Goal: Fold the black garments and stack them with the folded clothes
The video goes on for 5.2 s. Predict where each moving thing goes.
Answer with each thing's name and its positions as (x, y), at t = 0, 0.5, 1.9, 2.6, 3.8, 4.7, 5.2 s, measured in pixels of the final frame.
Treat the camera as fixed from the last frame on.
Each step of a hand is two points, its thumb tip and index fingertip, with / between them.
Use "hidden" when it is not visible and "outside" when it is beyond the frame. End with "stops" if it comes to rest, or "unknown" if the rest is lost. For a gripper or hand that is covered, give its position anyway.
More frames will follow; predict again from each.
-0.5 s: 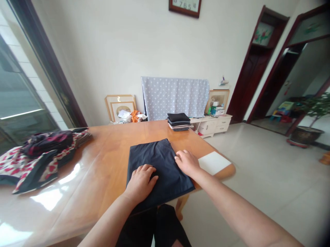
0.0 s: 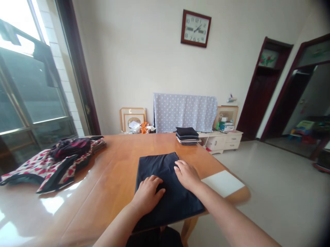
left hand: (164, 190)/(164, 185) (146, 161)/(147, 159) (153, 160)/(148, 156) (159, 165)/(154, 159) (160, 168)/(155, 160) (158, 164)/(154, 160) (159, 190)/(157, 176)
right hand: (176, 168)/(175, 163) (170, 155)/(171, 149) (176, 151)/(175, 149) (178, 152)/(176, 153) (176, 153)/(174, 155) (180, 149)/(178, 149) (184, 166)/(184, 166)

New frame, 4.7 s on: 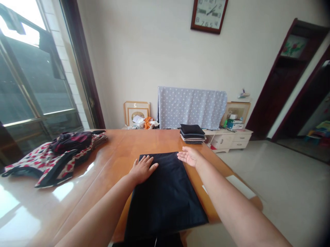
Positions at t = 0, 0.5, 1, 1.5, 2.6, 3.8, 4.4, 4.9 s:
black garment: (165, 190) (164, 188) (164, 190) (164, 191) (164, 193) (162, 192) (160, 187) (160, 185)
left hand: (158, 165)/(154, 159) (157, 195)/(156, 177) (154, 201)/(155, 190) (157, 220)/(159, 219) outside/(159, 227) (171, 230)/(167, 228) (145, 228)/(150, 221) (135, 217)/(142, 210)
right hand: (183, 148)/(181, 149) (187, 168)/(186, 168) (191, 179)/(188, 177) (201, 210)/(208, 215) (208, 220)/(199, 217) (181, 238)/(178, 215) (181, 217)/(175, 213) (200, 204)/(191, 200)

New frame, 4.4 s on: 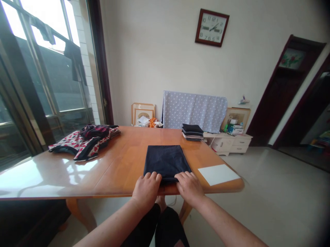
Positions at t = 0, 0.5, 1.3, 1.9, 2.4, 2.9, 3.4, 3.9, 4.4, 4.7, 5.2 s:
black garment: (166, 163) (166, 161) (165, 154) stops
left hand: (155, 186)/(159, 183) (149, 178)/(153, 175) (154, 144)/(152, 146) (151, 147)/(151, 146) (151, 145)/(151, 143) (150, 144)/(150, 141) (165, 151)/(164, 147) unknown
right hand: (180, 183)/(176, 180) (194, 176)/(188, 174) (178, 143)/(178, 143) (178, 145)/(176, 143) (178, 144)/(178, 142) (179, 145)/(180, 143) (179, 144)/(180, 143) (176, 140)/(175, 141) (169, 149)/(172, 145) (169, 149)/(172, 145) (183, 140)/(181, 141)

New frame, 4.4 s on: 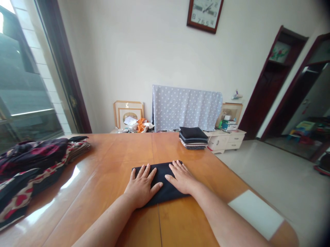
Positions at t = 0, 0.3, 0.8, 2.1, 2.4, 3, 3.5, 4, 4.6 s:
black garment: (161, 183) (161, 183) (162, 183) (158, 182) (158, 182) (158, 182) (160, 182) (164, 196) (173, 203)
right hand: (167, 176)/(170, 164) (167, 176)/(170, 164) (186, 157)/(183, 157) (178, 168)/(179, 157) (178, 166)/(178, 159) (177, 169)/(175, 165) (178, 169)/(177, 168) (188, 187)/(188, 186) (204, 206)/(199, 206)

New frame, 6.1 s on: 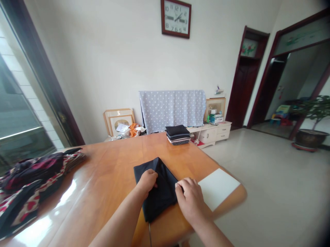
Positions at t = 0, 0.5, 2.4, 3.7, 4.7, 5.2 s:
black garment: (157, 188) (155, 187) (134, 200) (130, 202) (128, 207) (128, 203)
left hand: (157, 176)/(157, 178) (162, 173)/(156, 175) (112, 191)/(113, 191) (101, 204)/(101, 197) (89, 224)/(96, 210) (122, 215)/(129, 206)
right hand: (179, 185)/(177, 188) (160, 192)/(158, 192) (136, 170)/(136, 174) (154, 174)/(154, 176) (132, 193)/(135, 192) (143, 195)/(143, 191)

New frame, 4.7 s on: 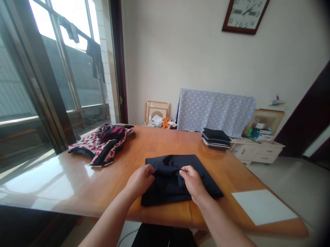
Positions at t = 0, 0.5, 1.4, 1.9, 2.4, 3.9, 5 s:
black garment: (176, 180) (176, 177) (181, 176) (181, 176) (183, 175) (170, 157) (173, 163)
left hand: (149, 178)/(153, 172) (172, 183)/(176, 180) (174, 187)/(179, 182) (168, 158)/(168, 160) (168, 172)/(167, 167) (160, 134)/(160, 135) (160, 148)/(160, 146)
right hand: (181, 171)/(182, 172) (193, 176)/(190, 173) (214, 166)/(216, 169) (201, 146)/(199, 143) (198, 142)/(196, 139) (186, 135)/(184, 135) (187, 139)/(186, 140)

